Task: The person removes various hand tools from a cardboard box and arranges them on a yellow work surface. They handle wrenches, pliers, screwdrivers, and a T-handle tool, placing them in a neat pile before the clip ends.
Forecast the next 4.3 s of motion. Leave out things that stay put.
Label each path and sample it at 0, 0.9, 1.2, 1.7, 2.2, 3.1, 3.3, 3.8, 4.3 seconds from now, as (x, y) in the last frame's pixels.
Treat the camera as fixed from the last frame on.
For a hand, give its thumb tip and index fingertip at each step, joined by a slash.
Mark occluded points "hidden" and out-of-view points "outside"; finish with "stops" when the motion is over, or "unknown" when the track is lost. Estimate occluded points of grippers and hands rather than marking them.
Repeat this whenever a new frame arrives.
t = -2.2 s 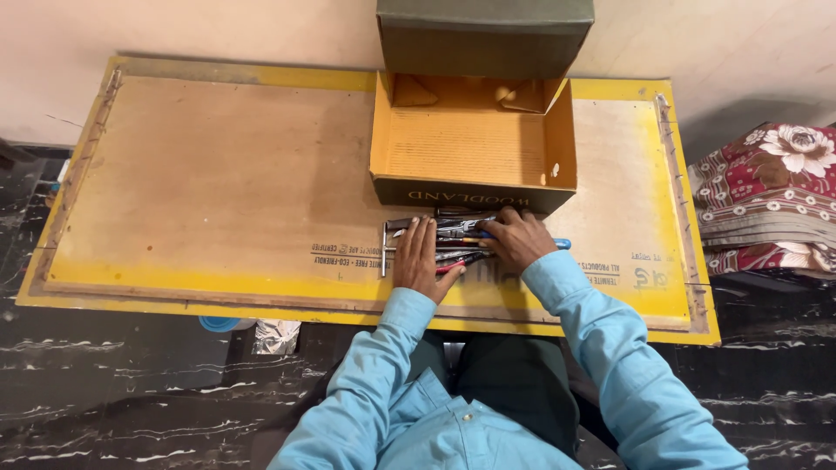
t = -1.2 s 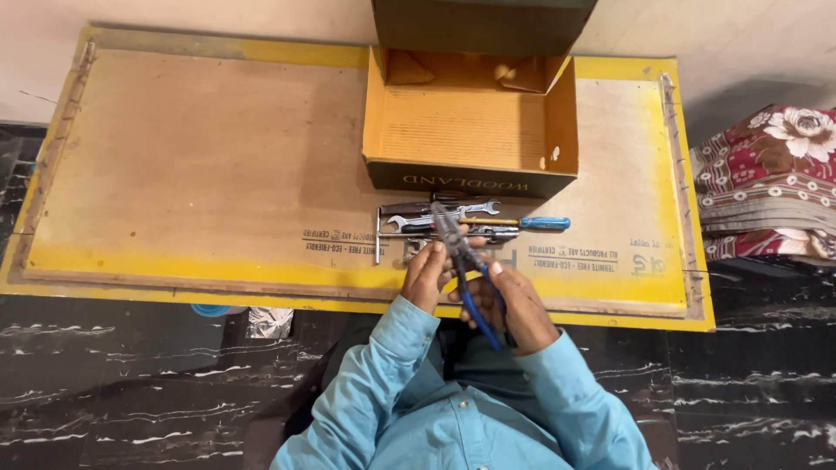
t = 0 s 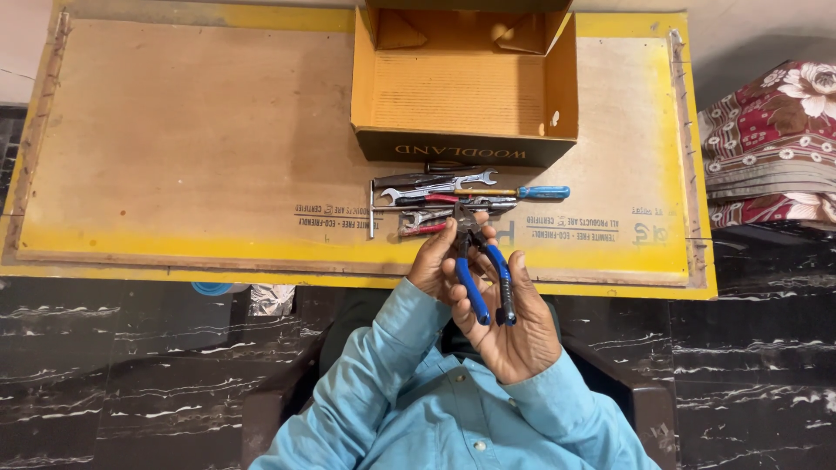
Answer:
blue-handled pliers: (478, 261) (472, 256) (473, 259) (477, 247) (487, 248) (476, 252) (473, 255) (472, 257) (471, 213)
left hand: (446, 220)/(481, 216) (445, 211)/(477, 208) (457, 210)/(475, 198) (481, 219)/(474, 202) (462, 214)/(479, 194) (474, 220)/(469, 199) (464, 207)/(474, 199) (459, 207)/(477, 189) (450, 179)/(460, 159)
right hand: (526, 256)/(469, 251) (511, 265)/(461, 254) (499, 272)/(467, 265) (505, 264)/(464, 269) (525, 260)/(473, 263) (503, 266)/(462, 272) (501, 258)/(445, 257) (507, 265)/(458, 261) (494, 212)/(460, 200)

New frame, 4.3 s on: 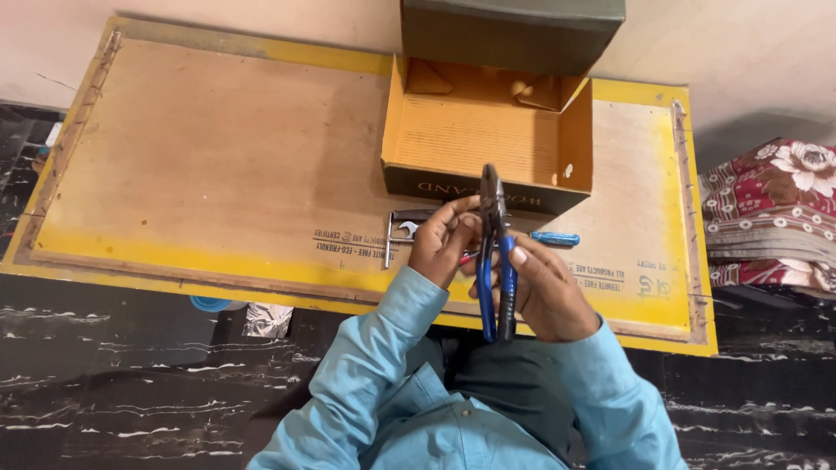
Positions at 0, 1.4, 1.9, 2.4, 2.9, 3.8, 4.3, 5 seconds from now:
blue-handled pliers: (495, 248) (414, 129) stops
left hand: (474, 215)/(483, 197) (437, 172)/(382, 130) (435, 173)/(383, 130) (436, 172)/(383, 128) (437, 173)/(385, 133) (437, 259)/(408, 211) (446, 266)/(417, 227) (439, 262)/(417, 224)
right hand: (519, 250)/(484, 235) (399, 132)/(419, 147) (399, 149)/(432, 129) (407, 153)/(428, 141) (440, 162)/(443, 168) (542, 244)/(544, 220) (553, 260)/(551, 234) (563, 276)/(558, 257)

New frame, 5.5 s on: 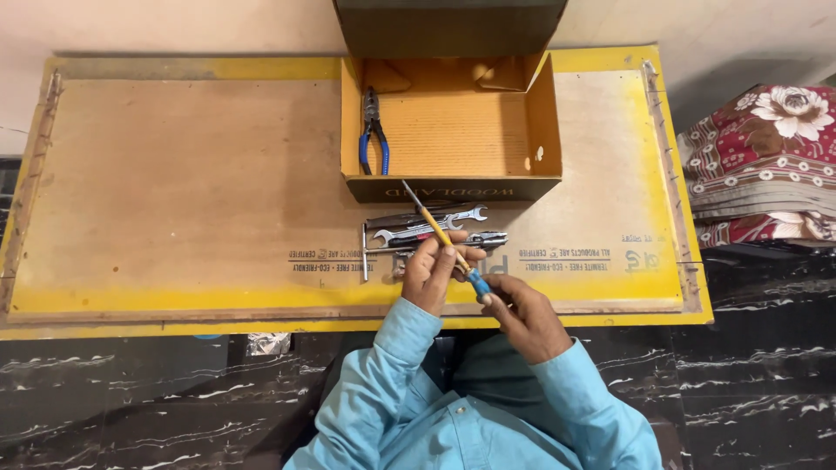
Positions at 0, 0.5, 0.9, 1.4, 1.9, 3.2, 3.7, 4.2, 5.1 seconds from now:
screwdriver with blue handle and yellow shaft: (452, 248) (461, 256) (460, 254) (465, 256) (461, 255) (476, 245) (485, 251) (476, 243) (485, 182)
left hand: (450, 245)/(464, 235) (450, 242)/(464, 228) (455, 236)/(464, 226) (451, 232)/(467, 224) (455, 233)/(459, 226) (477, 257)/(490, 244) (492, 266)/(492, 246) (488, 253)/(481, 238) (476, 214)/(482, 193)
right hand: (485, 300)/(482, 284) (483, 308)/(472, 279) (474, 305)/(459, 279) (485, 297)/(458, 277) (468, 309)/(460, 273) (460, 315)/(469, 304) (471, 307)/(472, 285) (465, 317)/(466, 291) (488, 232)/(485, 215)

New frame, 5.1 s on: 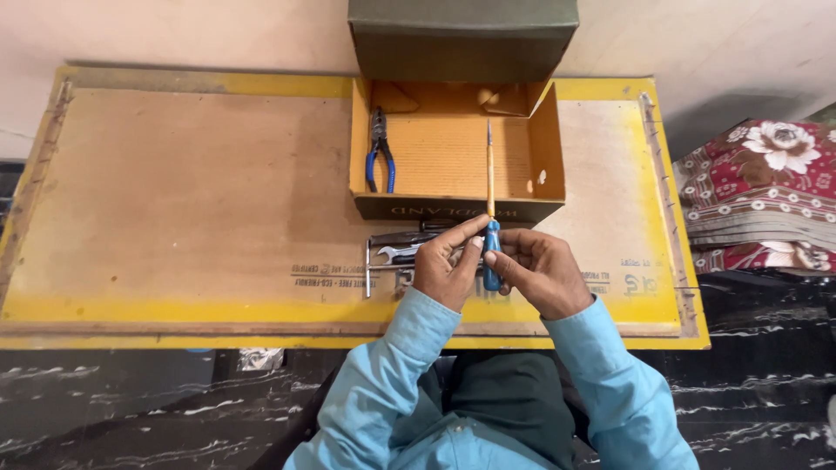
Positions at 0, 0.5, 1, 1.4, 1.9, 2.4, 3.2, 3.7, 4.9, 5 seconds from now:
screwdriver with blue handle and yellow shaft: (491, 209) (519, 142) (513, 146) (522, 148) (531, 143) (522, 154) stops
metal T-handle socket wrench: (402, 268) (402, 268) (402, 268) (402, 268) (402, 268) (402, 268) (402, 268) (428, 266) (447, 275) (452, 272)
left hand: (480, 239)/(486, 218) (491, 200)/(498, 186) (487, 202)/(489, 197) (489, 210)/(491, 195) (490, 210)/(492, 198) (492, 204)/(493, 192) (424, 258)/(424, 234) (368, 291)/(354, 266) (344, 278)/(354, 253) (357, 278)/(358, 252)
right hand: (491, 258)/(488, 240) (512, 175)/(514, 176) (510, 172)/(520, 172) (516, 177)/(536, 154) (526, 183)/(533, 164) (508, 170)/(522, 166) (494, 266)/(494, 243) (492, 272)/(488, 255) (525, 292)/(520, 272) (532, 291)/(527, 271)

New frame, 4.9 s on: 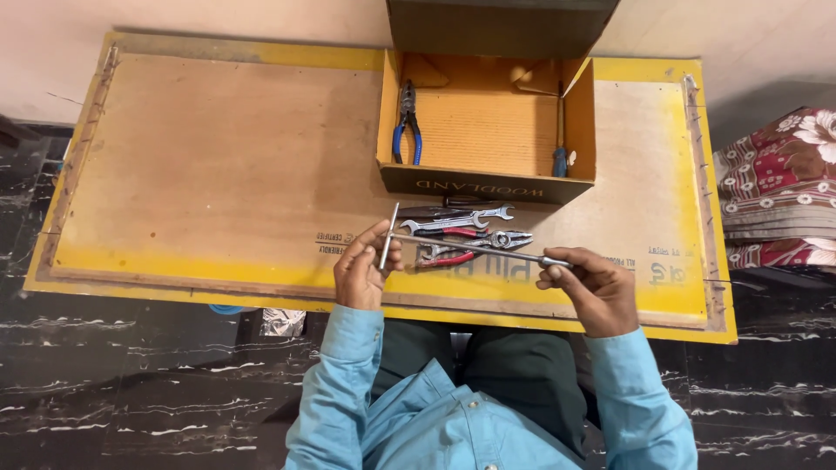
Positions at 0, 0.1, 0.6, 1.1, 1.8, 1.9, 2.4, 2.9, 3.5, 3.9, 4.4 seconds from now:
metal T-handle socket wrench: (475, 249) (481, 246) (493, 260) (501, 265) (493, 252) (489, 252) (493, 258) (481, 254) (481, 244) (477, 205) (487, 115)
left hand: (374, 248)/(384, 224) (386, 248)/(389, 222) (404, 246)/(404, 233) (417, 248)/(418, 237) (418, 250)/(419, 236) (414, 249)/(415, 237) (405, 245)/(403, 228) (384, 237)/(408, 231) (425, 226)/(434, 216) (442, 190)/(447, 179) (474, 164)/(475, 149)
right hand: (554, 271)/(551, 251) (562, 271)/(558, 250) (580, 272)/(574, 256) (577, 277)/(576, 257) (595, 258)/(591, 262) (589, 260)/(583, 257) (566, 272)/(562, 262) (563, 274)/(556, 269) (558, 271)/(550, 275) (530, 237)/(527, 227) (541, 143)/(539, 142)

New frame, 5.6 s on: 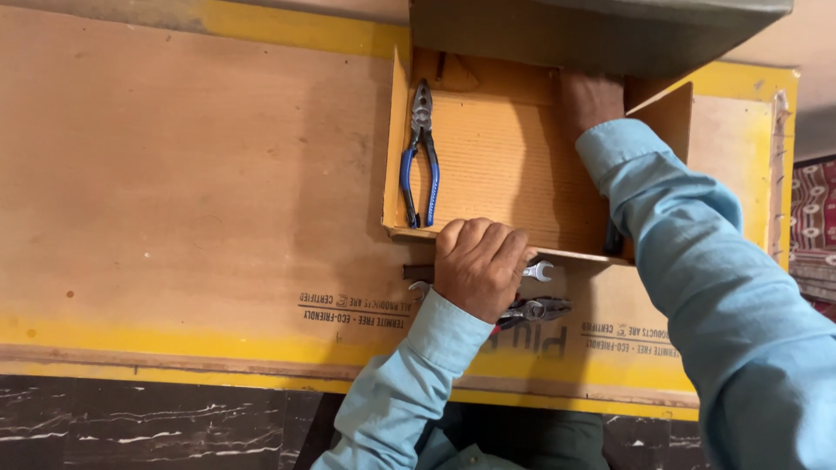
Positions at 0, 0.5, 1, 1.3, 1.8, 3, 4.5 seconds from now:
red-handled pliers: (520, 311) (520, 311) (520, 311) (520, 311) (520, 311) (514, 320) (517, 340)
left hand: (534, 248)/(522, 237) (510, 255)/(539, 236) (454, 356)/(457, 330) (462, 360)/(444, 327) (464, 349)/(442, 315) (465, 352)/(443, 317) (456, 354)/(444, 320)
right hand: (571, 85)/(571, 78) (580, 142)/(581, 108) (672, 358)/(675, 338) (608, 382)/(611, 362) (548, 360)/(557, 326) (502, 339)/(496, 325) (563, 364)/(559, 353)

